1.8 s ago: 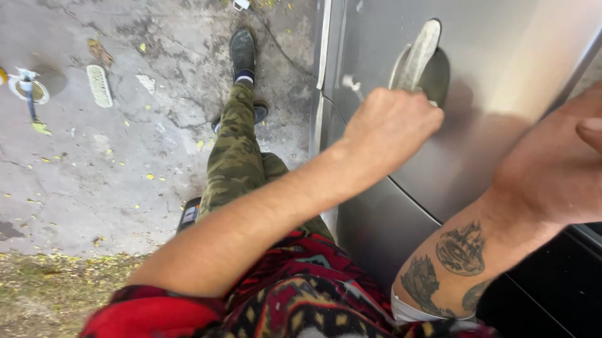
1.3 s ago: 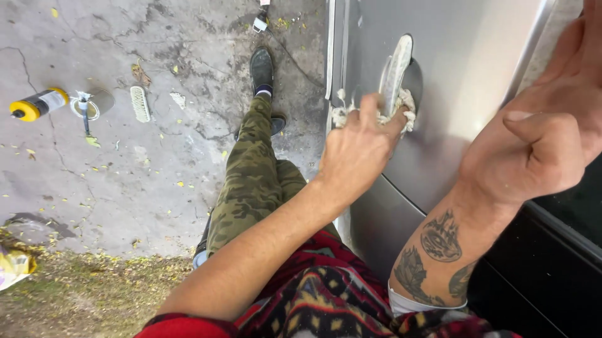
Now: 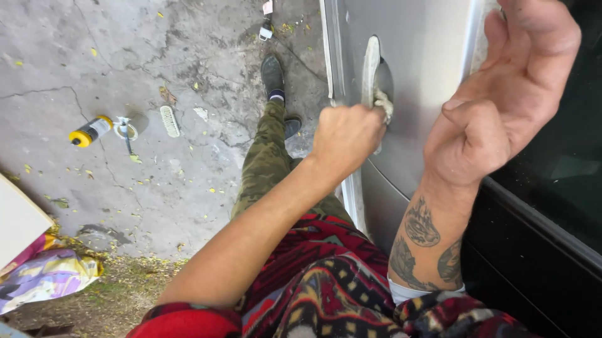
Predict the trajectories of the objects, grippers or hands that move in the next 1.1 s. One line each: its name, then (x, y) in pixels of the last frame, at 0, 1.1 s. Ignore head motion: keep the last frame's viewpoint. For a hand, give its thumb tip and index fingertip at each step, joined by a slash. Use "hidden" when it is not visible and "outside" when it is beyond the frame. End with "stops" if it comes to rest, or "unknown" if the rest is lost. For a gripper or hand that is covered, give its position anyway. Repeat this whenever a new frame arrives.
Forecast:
wad of white cotton rag: (380, 107) (383, 87)
right hand: (461, 105)/(536, 4) (451, 121)/(517, 26)

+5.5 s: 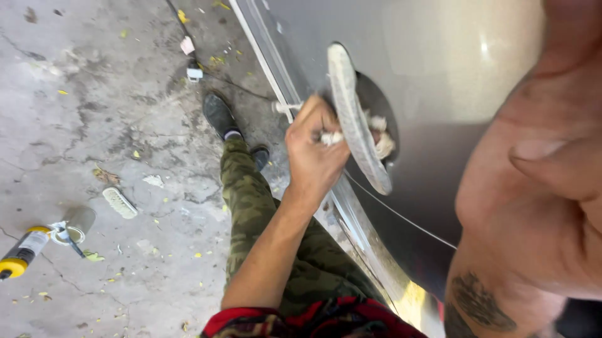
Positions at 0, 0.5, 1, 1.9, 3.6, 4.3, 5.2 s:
wad of white cotton rag: (367, 138) (338, 138) (345, 145) (337, 148) (197, 283) (69, 314) (122, 237)
left hand: (372, 131)/(336, 140) (353, 119)/(326, 136) (352, 139)/(325, 154) (344, 131)/(320, 140) (173, 283)/(193, 262) (103, 332)/(73, 308) (70, 252)/(64, 251)

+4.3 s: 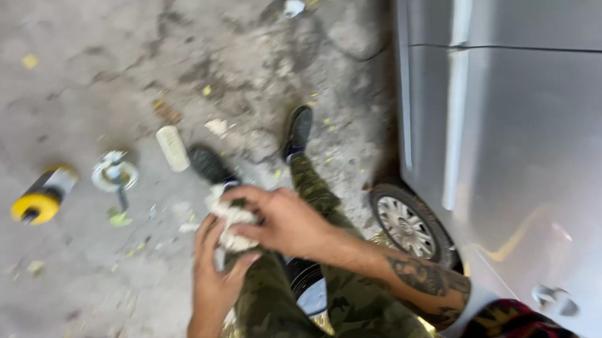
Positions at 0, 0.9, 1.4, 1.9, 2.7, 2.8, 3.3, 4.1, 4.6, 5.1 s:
wad of white cotton rag: (233, 222) (213, 172) (199, 186) (199, 186) (245, 180) (264, 188) (365, 183) (429, 153) (423, 158) (412, 128)
black-handled paintbrush: (118, 181) (100, 187) (114, 179) (126, 173) (125, 181) (148, 177) (378, 65) outside outside (450, 80)
left hand: (256, 257)/(221, 222) (113, 201)/(105, 199) (122, 190)/(114, 190) (125, 189)/(118, 185) (128, 204)/(122, 198) (146, 198)/(144, 189) (368, 96)/(361, 67) outside outside (444, 95)/(437, 70)
right hand: (241, 231)/(225, 198) (224, 174)/(215, 165) (208, 184)/(201, 176) (209, 186)/(202, 177) (247, 173)/(252, 181) (260, 187)/(269, 189) (364, 178)/(363, 182) (430, 148)/(423, 156) (425, 147)/(414, 157) (419, 140)/(411, 126)

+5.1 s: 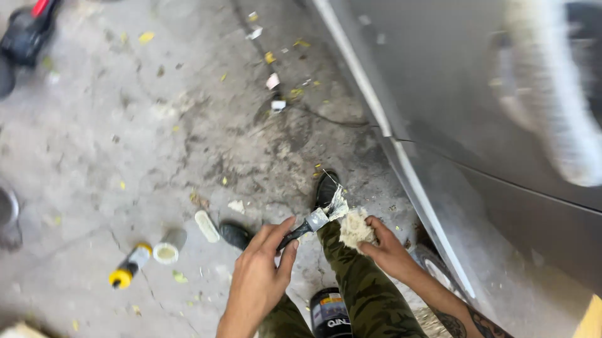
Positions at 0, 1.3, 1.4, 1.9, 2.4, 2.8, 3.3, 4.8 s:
wad of white cotton rag: (356, 229) (196, 326) (223, 330) (484, 208) (426, 191) (498, 116) outside outside
black-handled paintbrush: (316, 221) (169, 255) stops
left hand: (291, 247)/(290, 220) outside/(162, 336) outside/(199, 336) (486, 211)/(453, 170) (424, 184)/(389, 154) (513, 113)/(470, 81) outside outside/(586, 38)
right hand: (358, 245)/(359, 225) (219, 319)/(224, 279) (240, 322)/(250, 278) outside (502, 171)/(521, 155) outside unknown

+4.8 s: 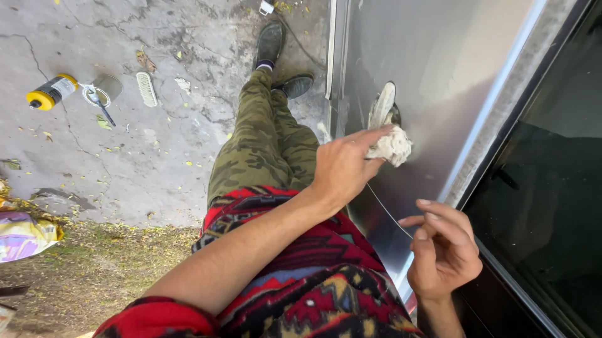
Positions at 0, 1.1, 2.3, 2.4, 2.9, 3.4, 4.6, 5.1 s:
wad of white cotton rag: (392, 146) (387, 158) (403, 143) (405, 153) (403, 163) (397, 172) (385, 166) (391, 156)
left hand: (372, 162)/(385, 129) (372, 156)/(387, 132) (398, 142)/(392, 113) (399, 150)/(392, 117) (402, 166)/(397, 143) (399, 175)/(396, 155) (391, 173)/(379, 121) (401, 160)/(386, 105)
right hand: (422, 231)/(431, 215) (422, 227)/(428, 208) (427, 226)/(434, 207) (427, 230)/(434, 210) (429, 226)/(435, 208) (433, 229)/(432, 226) (426, 212)/(459, 162) (434, 212)/(466, 157)

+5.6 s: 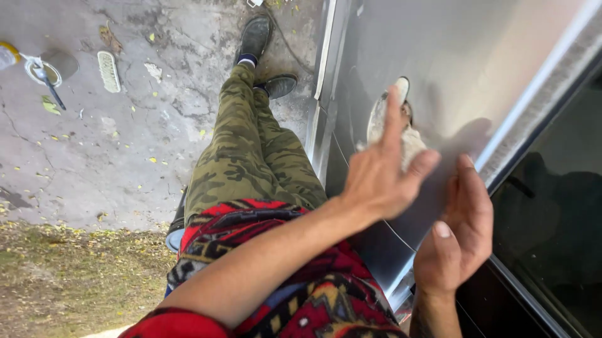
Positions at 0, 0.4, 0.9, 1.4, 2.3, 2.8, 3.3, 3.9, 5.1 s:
wad of white cotton rag: (408, 145) (422, 158) (414, 141) (407, 156) (400, 165) (393, 156) (374, 136) (379, 128) (364, 127)
left hand: (429, 157)/(388, 94) (451, 166)/(398, 97) (460, 159)/(401, 89) (438, 165)/(393, 101) (439, 184)/(398, 114) (460, 171)/(411, 95) (467, 151)/(410, 67) (483, 141)/(422, 56) (469, 148)/(409, 60)
right hand: (438, 230)/(469, 169) (437, 241)/(474, 174) (443, 241)/(479, 168) (442, 239)/(475, 172) (437, 232)/(471, 164) (499, 248)/(525, 182) (593, 281)/outside (523, 267)/(565, 211) (489, 255)/(538, 213)

